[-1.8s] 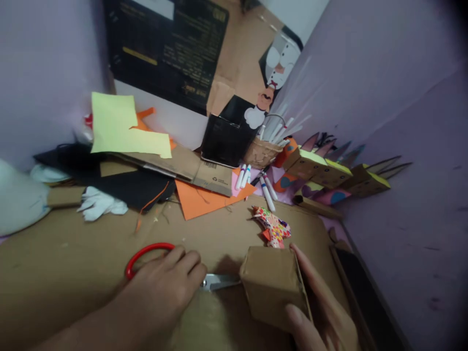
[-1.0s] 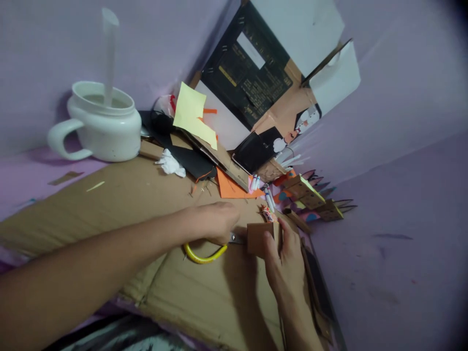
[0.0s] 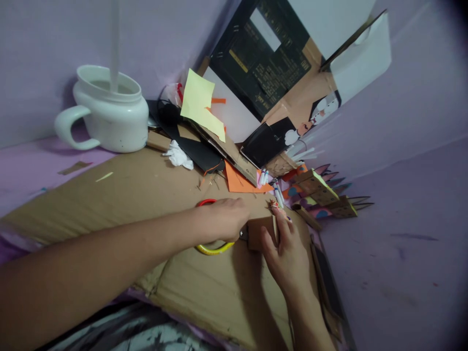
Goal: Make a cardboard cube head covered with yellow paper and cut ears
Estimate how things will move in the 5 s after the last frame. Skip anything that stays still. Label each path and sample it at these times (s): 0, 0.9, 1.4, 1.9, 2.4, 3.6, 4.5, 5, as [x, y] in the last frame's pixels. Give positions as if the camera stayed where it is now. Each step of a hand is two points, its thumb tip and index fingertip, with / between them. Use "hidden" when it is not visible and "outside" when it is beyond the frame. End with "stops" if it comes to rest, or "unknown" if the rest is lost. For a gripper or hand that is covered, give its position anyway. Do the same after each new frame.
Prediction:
small cardboard box: [260, 233] [262, 245] [259, 235] [265, 231] [262, 233] [289, 225] stops
red and yellow handled scissors: [230, 233] [233, 233] [235, 234] [235, 234] [237, 233] [268, 235] [325, 275] [325, 275]
left hand: [234, 233]/[238, 225] [237, 229]/[239, 225] [236, 232]/[238, 228] [236, 233]/[240, 227] [235, 231]/[237, 228] [253, 216]/[251, 211] [291, 236]/[276, 194] [289, 235]/[279, 195]
right hand: [265, 226]/[273, 206] [269, 239]/[275, 218] [261, 228]/[269, 210] [268, 225]/[273, 206] [271, 226]/[276, 207] [305, 217]/[286, 207] [294, 238]/[303, 209] [309, 245]/[307, 212]

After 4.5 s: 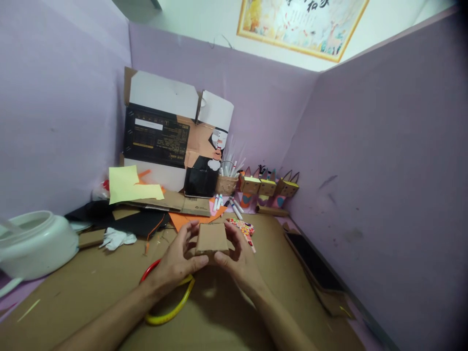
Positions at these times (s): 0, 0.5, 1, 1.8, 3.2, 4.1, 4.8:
small cardboard box: [212, 240] [209, 243] [202, 244] [203, 248] [209, 260] [210, 249] [244, 223]
red and yellow handled scissors: [179, 282] [179, 282] [179, 282] [179, 282] [179, 282] [179, 282] [177, 265]
left hand: [210, 255]/[201, 224] [207, 256]/[201, 224] [195, 229]/[201, 234] [195, 234]/[211, 245] [209, 259]/[203, 235] [205, 243]/[196, 225] [178, 263]/[180, 264]
right hand: [215, 255]/[223, 223] [220, 254]/[221, 225] [216, 261]/[220, 224] [216, 250]/[216, 228] [219, 250]/[214, 243] [218, 255]/[214, 228] [251, 224]/[231, 223]

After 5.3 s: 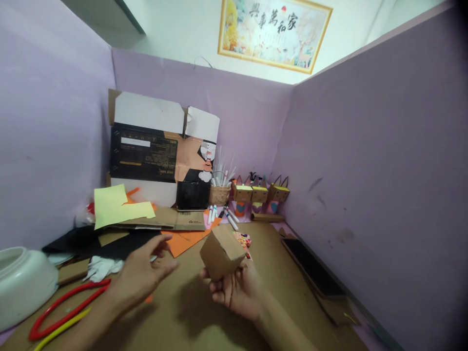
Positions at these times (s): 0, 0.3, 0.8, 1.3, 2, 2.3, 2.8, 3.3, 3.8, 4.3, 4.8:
small cardboard box: [222, 253] [202, 280] [186, 259] [189, 265] [188, 261] [194, 267] [202, 274] [204, 285] [203, 286] [202, 286] [201, 290]
left hand: [173, 261]/[171, 242] [198, 278]/[201, 251] [188, 258]/[187, 247] [193, 262]/[192, 249] [184, 255]/[188, 255] [193, 263]/[196, 260] [208, 279]/[203, 251] [202, 279]/[204, 266] [202, 279]/[203, 271] [199, 271]/[200, 264] [203, 273]/[203, 266]
right hand: [225, 255]/[203, 264] [212, 267]/[189, 300] [230, 248]/[228, 255] [233, 249]/[228, 250] [223, 255]/[220, 253] [207, 281]/[203, 272] [210, 275]/[219, 241] [205, 283]/[206, 270] [209, 278]/[215, 283] [206, 280]/[208, 265] [206, 277]/[210, 270]

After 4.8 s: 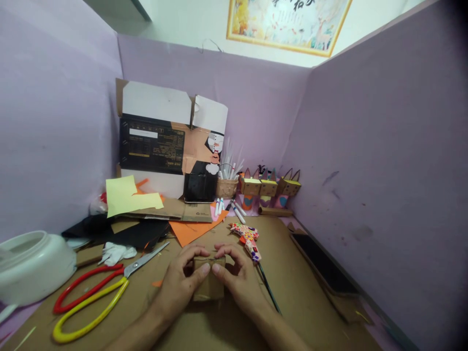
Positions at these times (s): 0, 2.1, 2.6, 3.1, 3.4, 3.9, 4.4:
small cardboard box: [208, 279] [235, 246] [238, 241] [233, 251] [233, 251] [232, 252] [232, 247]
red and yellow handled scissors: [114, 278] hidden hidden [192, 264] [191, 265] [190, 267] [186, 264]
right hand: [213, 266]/[217, 261] [254, 243]/[245, 233] [256, 250]/[241, 222] [242, 264]/[231, 231] [244, 265]/[232, 232] [243, 267]/[231, 231] [246, 257]/[232, 230]

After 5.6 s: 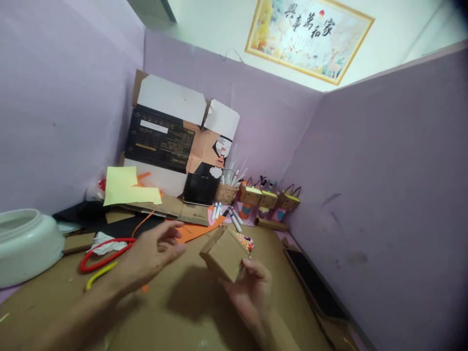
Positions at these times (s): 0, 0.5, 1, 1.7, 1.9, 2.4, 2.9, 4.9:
small cardboard box: [225, 253] [203, 255] [206, 268] [209, 263] [210, 267] [210, 269] [207, 264] [206, 274]
left hand: [183, 242]/[180, 226] [190, 270]/[197, 239] [201, 264]/[197, 235] [203, 275]/[200, 237] [208, 286]/[202, 239] [204, 291]/[203, 239] [196, 284]/[200, 243] [192, 253]/[191, 237]
right hand: [246, 259]/[237, 237] [226, 271]/[229, 238] [218, 284]/[224, 239] [218, 291]/[222, 238] [206, 293]/[219, 242] [207, 298]/[220, 244] [202, 298]/[221, 239] [230, 253]/[223, 237]

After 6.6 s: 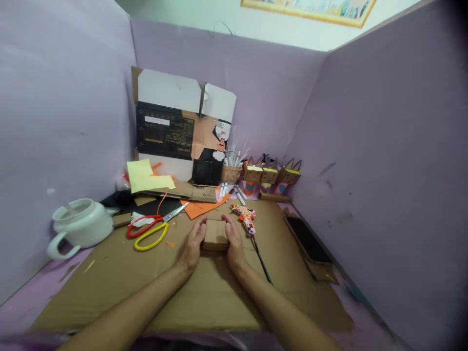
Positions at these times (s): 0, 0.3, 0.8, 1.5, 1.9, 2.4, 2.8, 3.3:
small cardboard box: [214, 235] [214, 232] [217, 228] [218, 230] [216, 228] [220, 232] [218, 234] [245, 215]
left hand: [204, 224]/[207, 215] [212, 231]/[204, 221] [206, 232]/[204, 219] [213, 231]/[204, 209] [218, 242]/[209, 213] [209, 231]/[211, 222] [209, 226]/[210, 233] [116, 202]/[112, 215]
right hand: [227, 223]/[223, 216] [223, 227]/[224, 214] [234, 220]/[227, 213] [248, 218]/[245, 210] [223, 247]/[230, 212] [220, 244]/[226, 217] [222, 246]/[222, 219] [238, 222]/[256, 208]

